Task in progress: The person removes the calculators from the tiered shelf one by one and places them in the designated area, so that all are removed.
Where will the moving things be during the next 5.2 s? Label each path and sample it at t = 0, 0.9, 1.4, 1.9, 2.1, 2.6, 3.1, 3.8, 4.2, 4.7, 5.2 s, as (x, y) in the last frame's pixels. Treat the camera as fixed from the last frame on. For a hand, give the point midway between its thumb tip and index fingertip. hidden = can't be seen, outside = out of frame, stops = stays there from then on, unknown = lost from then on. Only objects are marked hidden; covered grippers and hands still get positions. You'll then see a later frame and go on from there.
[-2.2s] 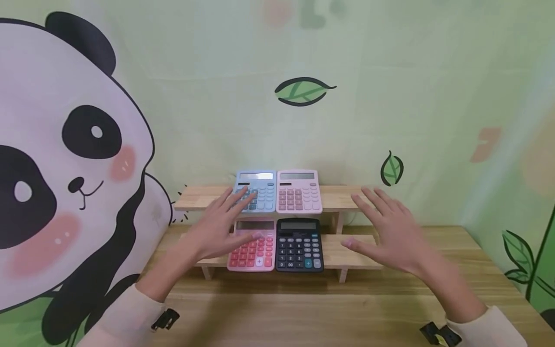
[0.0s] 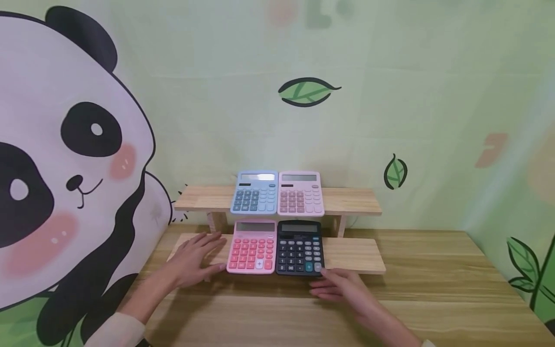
black calculator: (300, 248) (301, 249) (310, 256) (310, 256) (309, 257) (309, 258) (311, 261) (345, 246) (389, 229) (415, 223) (412, 236)
right hand: (312, 264) (313, 261) (319, 271) (320, 264) (320, 262) (319, 262) (321, 264) (356, 247) (398, 234) (424, 228) unknown

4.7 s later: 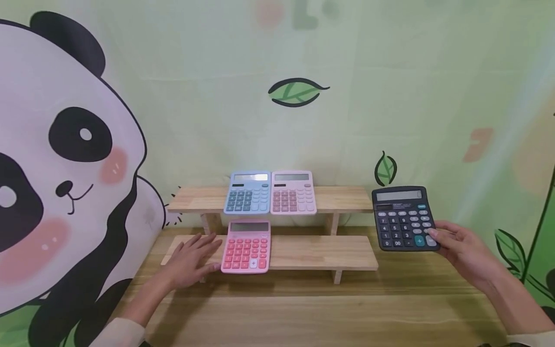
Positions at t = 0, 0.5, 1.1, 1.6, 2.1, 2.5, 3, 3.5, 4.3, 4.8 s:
black calculator: (405, 219) (402, 232) (400, 243) (398, 248) stops

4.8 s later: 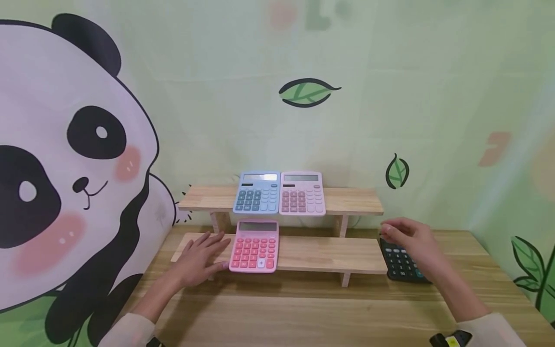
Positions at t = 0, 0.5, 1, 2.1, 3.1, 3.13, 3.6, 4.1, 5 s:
pale pink calculator: (302, 193) (302, 193) (302, 193) (307, 197) (312, 202) (312, 202) (312, 202) (311, 204) (331, 199)
right hand: (371, 220) (334, 211) (319, 210) (320, 213) (324, 216) (324, 216) (325, 206) (321, 209) (340, 205)

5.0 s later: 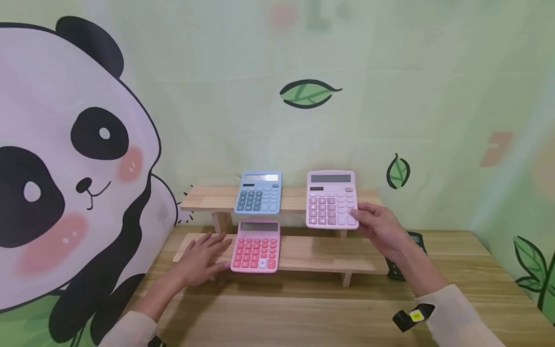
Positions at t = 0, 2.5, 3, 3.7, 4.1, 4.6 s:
pale pink calculator: (332, 200) hidden (455, 259) stops

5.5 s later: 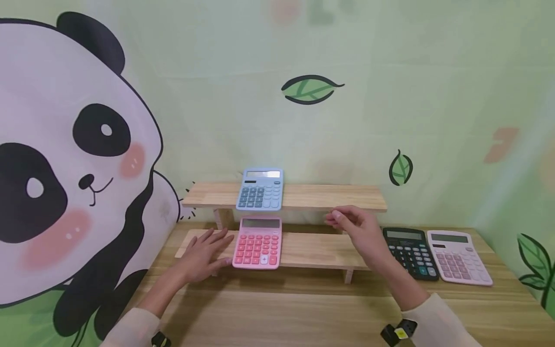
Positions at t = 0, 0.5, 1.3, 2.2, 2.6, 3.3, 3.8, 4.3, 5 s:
light blue calculator: (261, 189) (261, 189) (260, 189) (263, 196) (265, 200) (267, 201) (266, 201) (266, 201) (280, 197)
right hand: (324, 210) (288, 206) (271, 207) (274, 213) (276, 218) (279, 214) (280, 207) (282, 206) (295, 202)

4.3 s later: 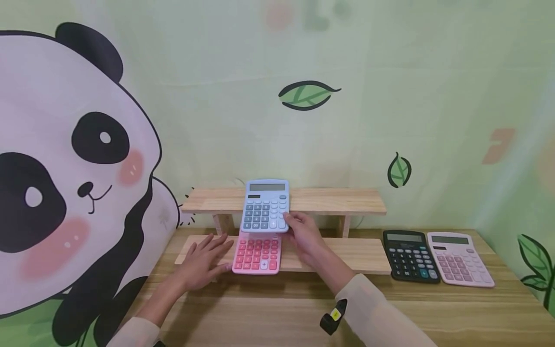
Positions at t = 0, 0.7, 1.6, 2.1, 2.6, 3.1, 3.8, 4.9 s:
light blue calculator: (265, 205) (279, 201) (380, 204) (430, 242) (432, 281) (430, 293) (431, 296) (429, 298)
right hand: (281, 210) (294, 206) (390, 210) (437, 244) (439, 276) (433, 289) (434, 297) (436, 298)

